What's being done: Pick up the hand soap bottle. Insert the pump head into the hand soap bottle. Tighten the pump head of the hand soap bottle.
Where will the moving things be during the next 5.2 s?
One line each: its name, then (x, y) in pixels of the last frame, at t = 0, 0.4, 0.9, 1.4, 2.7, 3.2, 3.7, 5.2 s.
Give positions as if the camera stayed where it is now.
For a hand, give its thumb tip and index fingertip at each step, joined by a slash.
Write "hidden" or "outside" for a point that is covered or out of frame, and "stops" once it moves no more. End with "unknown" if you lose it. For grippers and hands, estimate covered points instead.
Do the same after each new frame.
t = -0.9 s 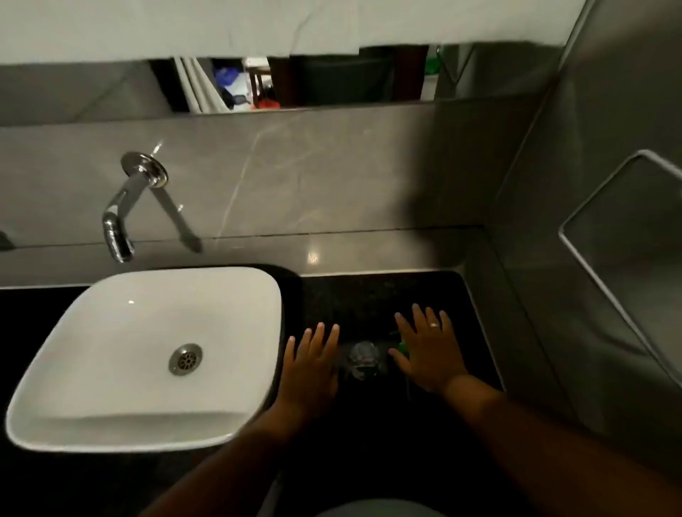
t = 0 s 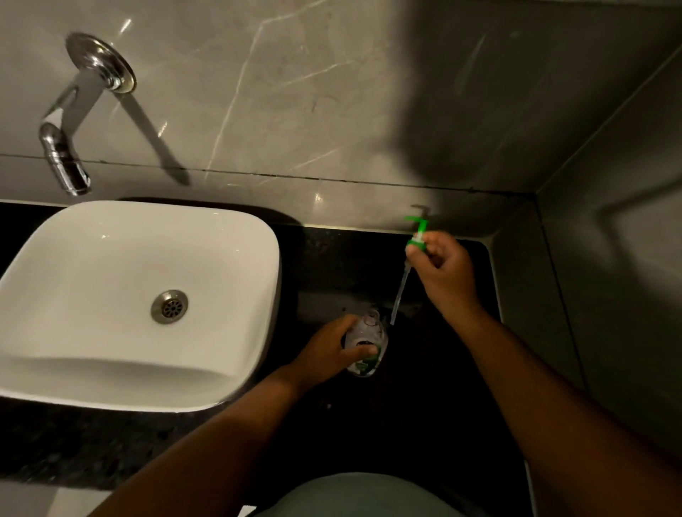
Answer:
green pump head with tube: (418, 241) (403, 249) (414, 255) (372, 315) (373, 318) (376, 314) (374, 312) (385, 330)
right hand: (409, 246)/(415, 242) (394, 258)/(404, 250) (407, 262)/(415, 250) (364, 325)/(372, 312) (361, 332)/(379, 290) (361, 333)/(376, 317) (357, 326)/(376, 289) (404, 332)/(392, 291)

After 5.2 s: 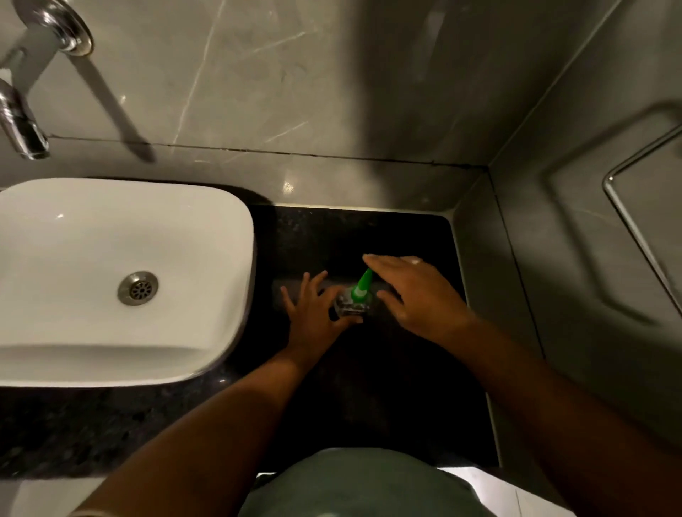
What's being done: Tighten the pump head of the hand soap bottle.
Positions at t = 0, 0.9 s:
right hand: (379, 292)/(367, 255) (355, 286)/(357, 288)

